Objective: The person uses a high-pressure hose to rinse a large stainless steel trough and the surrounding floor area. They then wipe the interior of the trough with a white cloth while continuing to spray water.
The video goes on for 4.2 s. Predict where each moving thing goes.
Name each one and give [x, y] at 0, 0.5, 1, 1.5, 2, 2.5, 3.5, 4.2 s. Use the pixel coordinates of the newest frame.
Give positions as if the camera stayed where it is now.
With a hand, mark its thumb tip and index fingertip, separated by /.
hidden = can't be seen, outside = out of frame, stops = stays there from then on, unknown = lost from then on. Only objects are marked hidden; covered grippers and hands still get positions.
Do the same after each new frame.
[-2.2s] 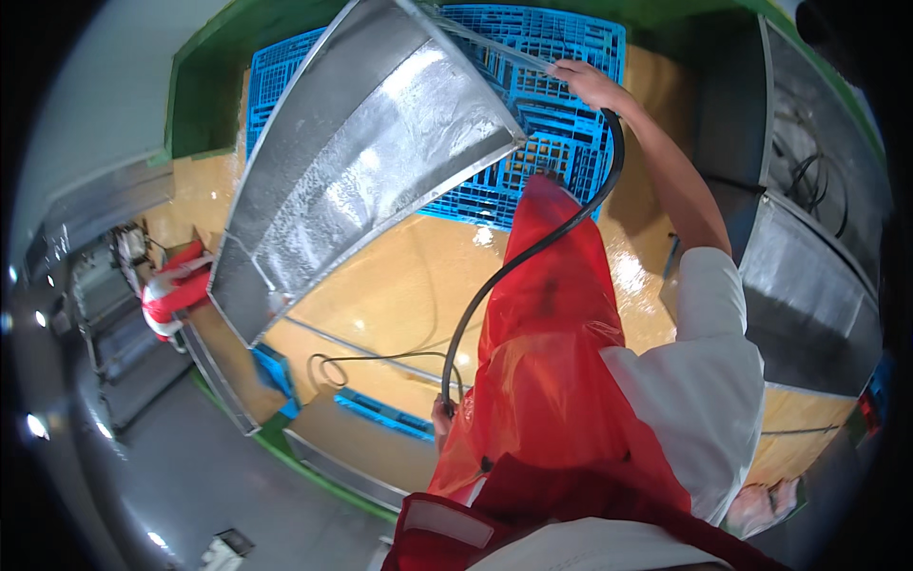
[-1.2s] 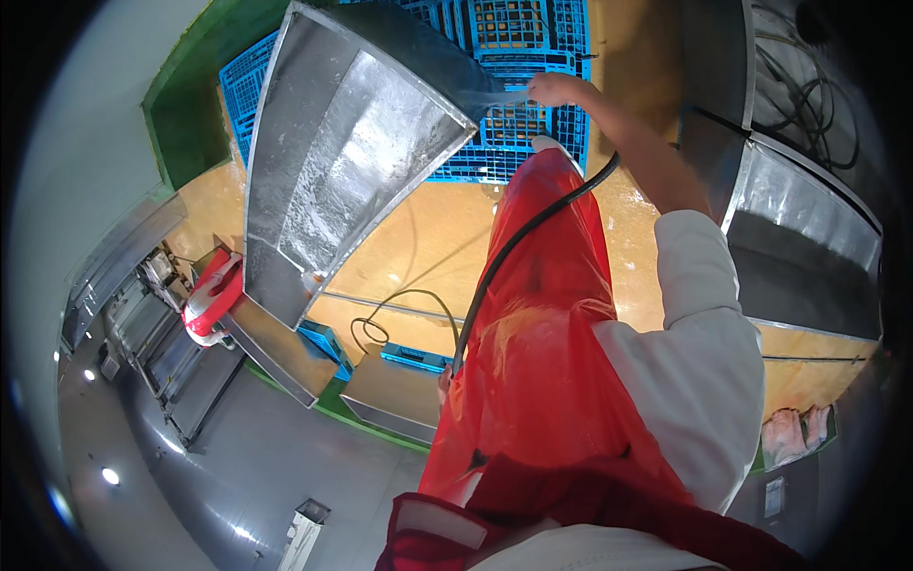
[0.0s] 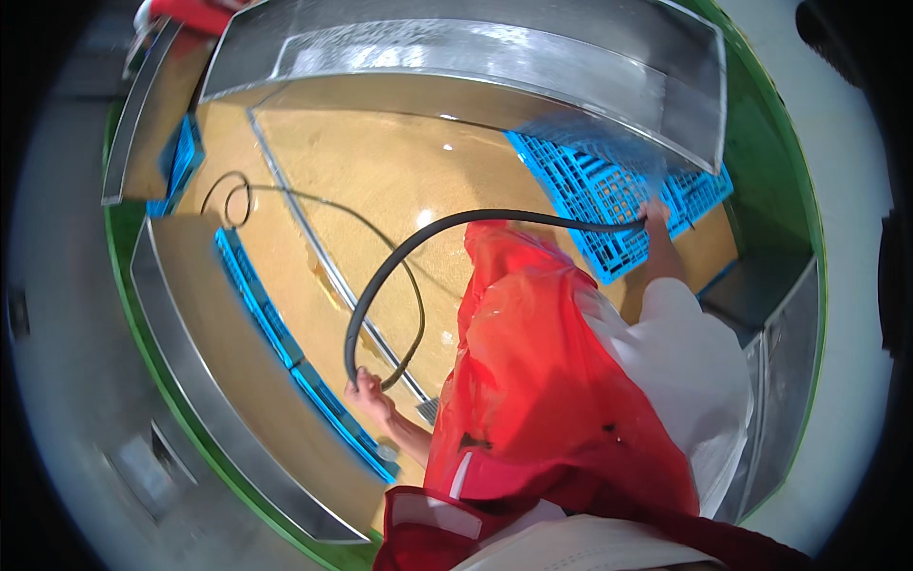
black rubber water hose: [454, 220] [374, 181] [281, 236] [244, 187] [246, 138] [240, 161] [231, 195] [234, 201]
left hand: [359, 369]/[366, 382] [224, 282]/[228, 295] [174, 240]/[175, 249] [148, 164]/[145, 171] [171, 107]/[165, 116] [202, 128]/[196, 132] [213, 136]/[208, 135] [217, 146]/[211, 143]
right hand: [646, 195]/[645, 199] [587, 230]/[592, 230] [582, 285]/[590, 284] [525, 258]/[534, 256] [456, 256]/[469, 260] [347, 244]/[364, 247] [324, 287]/[339, 289] [307, 259]/[319, 259]

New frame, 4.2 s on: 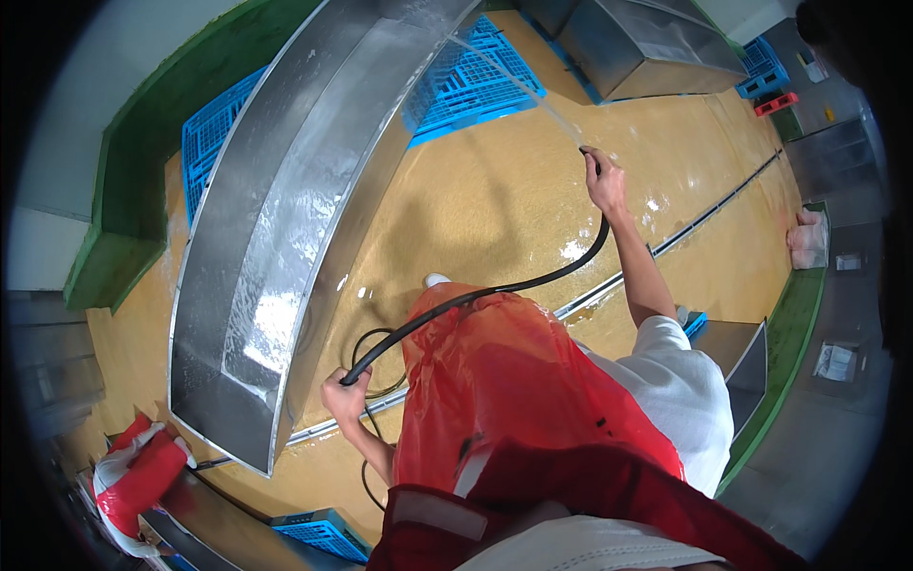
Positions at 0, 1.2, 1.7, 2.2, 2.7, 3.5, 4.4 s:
black rubber water hose: [492, 290] [478, 300] [487, 316] [503, 309] [556, 276] [569, 315] [528, 429]
left hand: [366, 370]/[355, 385] [361, 377]/[349, 393] [377, 389]/[364, 399] [399, 392]/[385, 403] [449, 381]/[435, 396] [478, 414]/[464, 430] [458, 513]/[455, 523]
right hand: [590, 156]/[588, 150] [585, 163]/[583, 158] [573, 175]/[570, 168] [576, 158]/[571, 151] [634, 119]/[633, 116] [617, 149]/[612, 142] [590, 244]/[587, 232]

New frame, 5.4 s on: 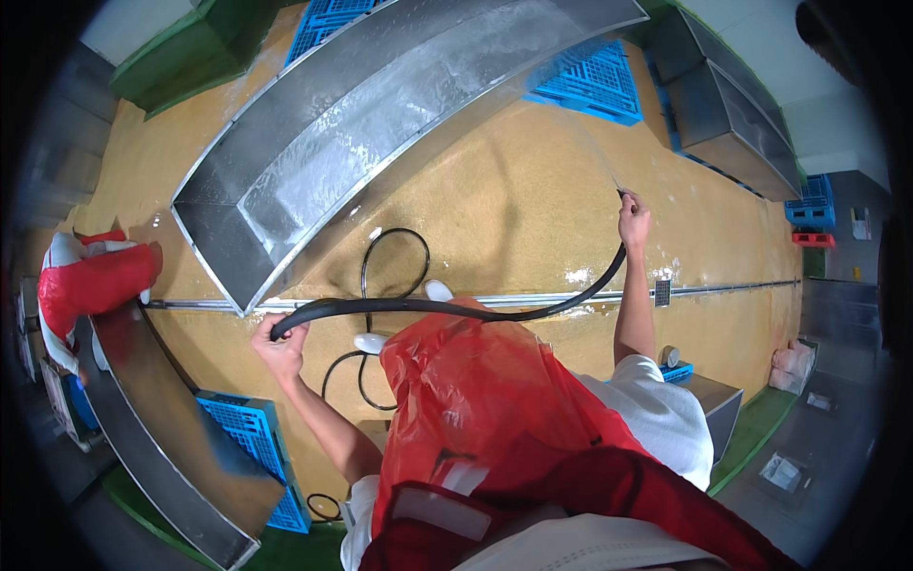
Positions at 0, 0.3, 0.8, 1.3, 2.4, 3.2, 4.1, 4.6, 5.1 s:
black rubber water hose: [478, 314] [417, 340] [369, 375] [375, 344] [414, 338] [443, 335] [322, 372] [220, 354] [157, 358]
left hand: [302, 320]/[290, 325] [272, 322]/[262, 325] [242, 332]/[234, 333] [244, 305]/[234, 303] [264, 296]/[255, 296] [275, 308]/[264, 306] [234, 381]/[225, 380] [157, 396]/[158, 397] [84, 336]/[85, 340]
right hand: [624, 196]/[622, 192] [589, 217]/[591, 213] [579, 268]/[585, 261] [577, 246]/[579, 240] [641, 250]/[645, 246] [687, 243]/[688, 239] [476, 267]/[491, 252] [429, 298]/[420, 308] [313, 315]/[299, 315]

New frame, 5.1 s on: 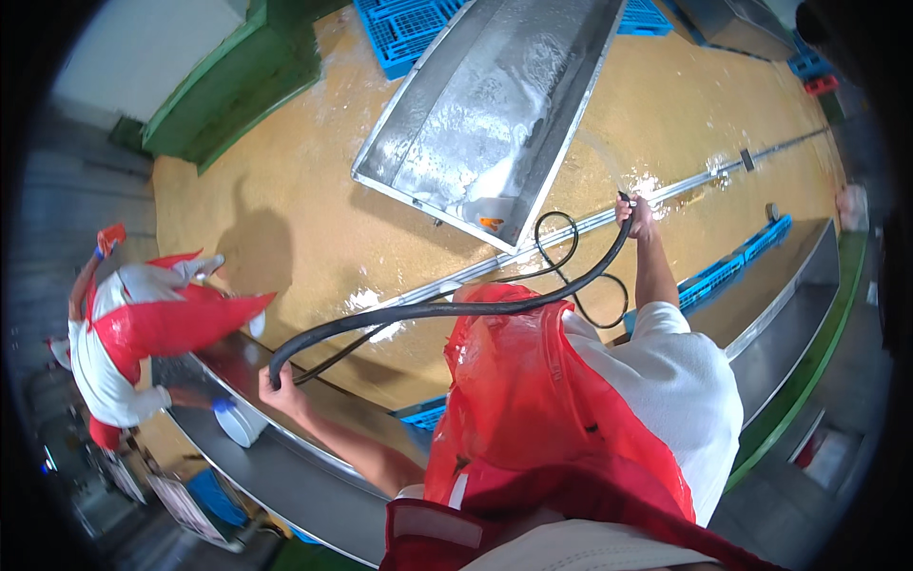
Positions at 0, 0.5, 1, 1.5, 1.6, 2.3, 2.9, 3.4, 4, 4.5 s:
black rubber water hose: [478, 308] [397, 305] [356, 321] [354, 319] [358, 318] [382, 290] [389, 272] [393, 265] [388, 259] [383, 242]
left hand: [283, 360]/[284, 366] [297, 296]/[297, 307] [294, 294]/[290, 303] [293, 301]/[289, 312] [295, 304]/[291, 314] [299, 309]/[295, 318] stops
right hand: [630, 192]/[621, 195] [586, 292]/[579, 296] [530, 334]/[518, 338] [541, 279]/[529, 285] [543, 272]/[533, 278] [559, 249]/[549, 255] [589, 219]/[576, 223] [581, 221]/[569, 225] [541, 251]/[531, 256] [561, 211]/[548, 215]

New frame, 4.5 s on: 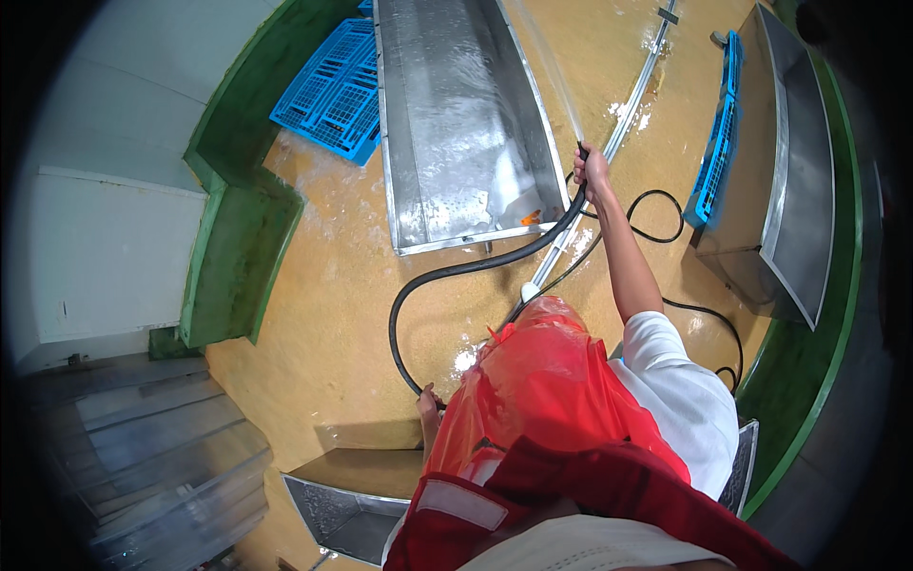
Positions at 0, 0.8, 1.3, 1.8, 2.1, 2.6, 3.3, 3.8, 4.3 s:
black rubber water hose: [474, 266] [464, 267] [460, 270] [458, 276] [460, 285] [458, 302] [445, 313] [423, 293] [404, 241]
left hand: [430, 382]/[432, 392] [433, 389]/[433, 399] [428, 390]/[430, 401] [428, 391]/[428, 402] [423, 395]/[426, 405] [420, 397]/[421, 407] [423, 412]/[424, 422] [409, 398]/[411, 404] [385, 356]/[390, 364]
right hand: [585, 145]/[579, 154] [573, 160]/[566, 169] [572, 176]/[567, 186] [578, 203]/[572, 212] [575, 216]/[570, 224] [583, 279]/[577, 284] [572, 252]/[564, 261] [554, 198]/[545, 208] [526, 111]/[516, 121]

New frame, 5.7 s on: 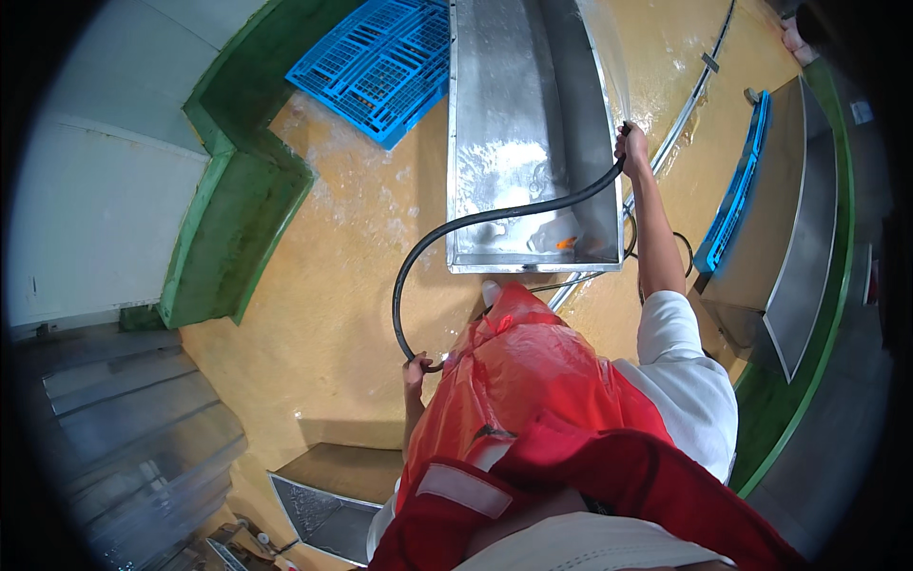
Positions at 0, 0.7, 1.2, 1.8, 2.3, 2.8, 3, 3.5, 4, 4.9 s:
black rubber water hose: [478, 217] [468, 207] [440, 223] [502, 305] [419, 315] [423, 314] [444, 323] [434, 298] [354, 308] [319, 300]
left hand: [422, 353]/[427, 360] [414, 340]/[419, 347] [369, 320]/[373, 322] [397, 273]/[398, 256] [506, 356]/[521, 330] [423, 317]/[447, 298] [465, 331]/[506, 313] [121, 142]/[191, 56] [235, 148]/[244, 158] [263, 190]/[266, 199]
right hand: [628, 121]/[621, 129] [620, 104]/[614, 111] [614, 223]/[605, 226] [639, 420]/[628, 418] [582, 311]/[562, 313] [424, 290]/[408, 290] [428, 305]/[410, 307] [581, 369]/[567, 382] [520, 397]/[525, 411] [468, 357]/[476, 374]

